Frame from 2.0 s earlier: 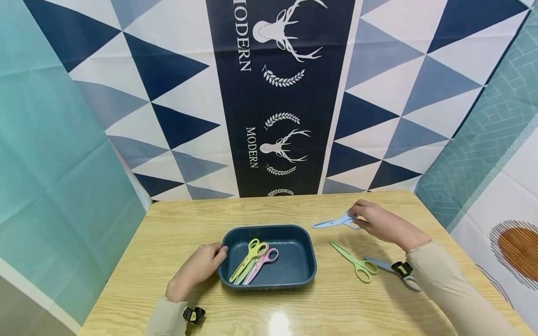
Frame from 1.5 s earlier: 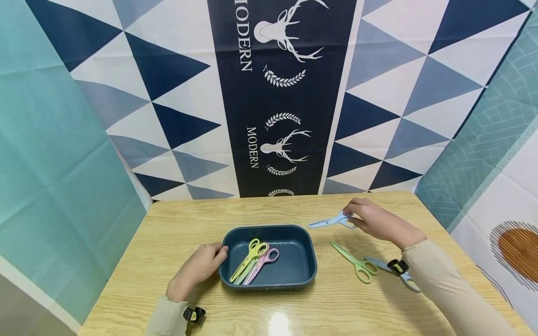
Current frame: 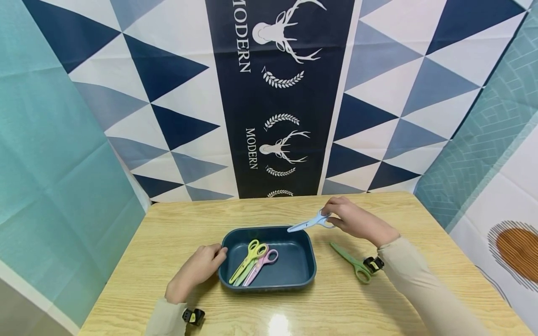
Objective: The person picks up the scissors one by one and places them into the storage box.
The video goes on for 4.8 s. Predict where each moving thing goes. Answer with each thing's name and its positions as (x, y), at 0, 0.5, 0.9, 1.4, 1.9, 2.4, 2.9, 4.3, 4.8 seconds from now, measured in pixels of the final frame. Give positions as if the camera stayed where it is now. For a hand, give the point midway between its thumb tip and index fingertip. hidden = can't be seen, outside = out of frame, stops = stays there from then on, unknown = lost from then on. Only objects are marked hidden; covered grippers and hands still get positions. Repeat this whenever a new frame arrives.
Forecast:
light blue scissors: (314, 221) (307, 224) (300, 224) (293, 228) (285, 232) (277, 235) (268, 238) (255, 246) (252, 248)
right hand: (334, 220) (327, 221) (320, 220) (312, 222) (304, 224) (295, 227) (286, 229) (274, 239) (270, 242)

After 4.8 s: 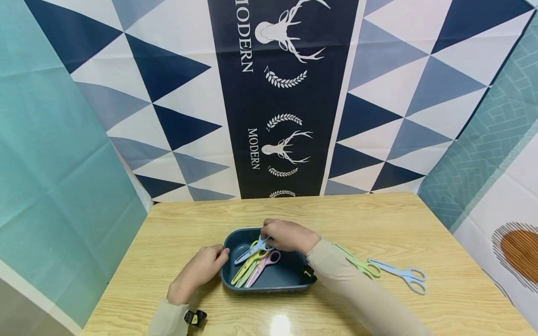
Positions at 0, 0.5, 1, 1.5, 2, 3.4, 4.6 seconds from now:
right hand: (272, 243) (273, 244) (274, 238) (286, 231) (303, 225) (345, 232) (368, 242)

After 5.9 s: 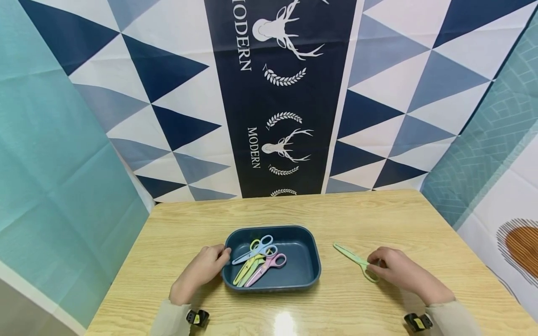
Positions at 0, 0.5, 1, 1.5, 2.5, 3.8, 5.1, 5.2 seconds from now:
light green scissors: (360, 261) (358, 260) (359, 260) (356, 260) (352, 246) (347, 224) (319, 219) (318, 219)
right hand: (375, 267) (374, 261) (377, 263) (374, 263) (372, 249) (365, 225) (339, 221) (337, 220)

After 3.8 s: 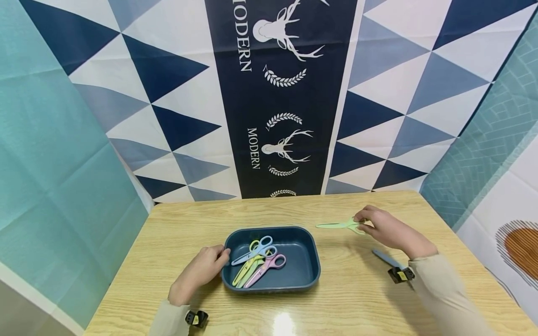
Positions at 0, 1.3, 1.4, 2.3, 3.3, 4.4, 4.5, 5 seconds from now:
light green scissors: (346, 225) (319, 220) (317, 220) (303, 220) (282, 223) (264, 233) (263, 234) (258, 238)
right hand: (365, 226) (339, 221) (337, 221) (322, 221) (301, 222) (284, 231) (282, 232) (278, 235)

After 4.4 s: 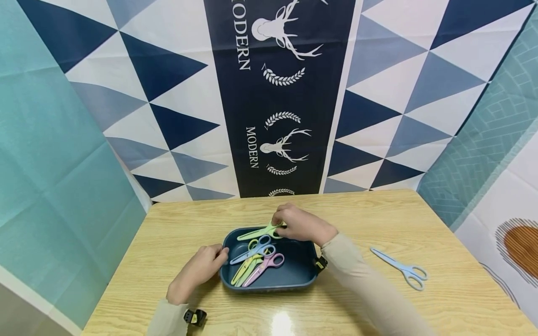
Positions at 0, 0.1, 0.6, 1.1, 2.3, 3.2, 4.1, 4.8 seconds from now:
light green scissors: (263, 231) (261, 233) (256, 237) (257, 239) (255, 245) stops
right hand: (283, 229) (281, 231) (277, 234) (276, 236) (285, 232) (313, 230) (345, 236) (383, 232)

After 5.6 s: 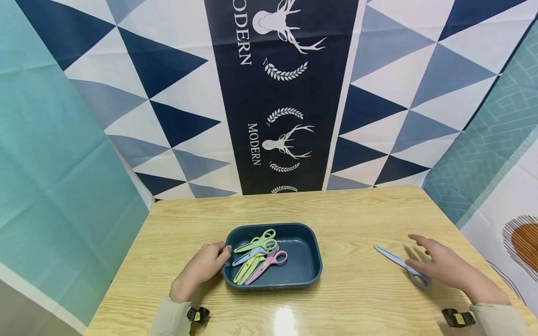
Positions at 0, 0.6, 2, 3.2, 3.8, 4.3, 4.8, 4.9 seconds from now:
light blue scissors: (403, 264) (403, 264) (369, 243) (368, 243) (366, 243) (361, 240) (355, 233) (353, 231)
right hand: (416, 247) (421, 261) (381, 245) (386, 247) (385, 249) (379, 245) (371, 236) (370, 235)

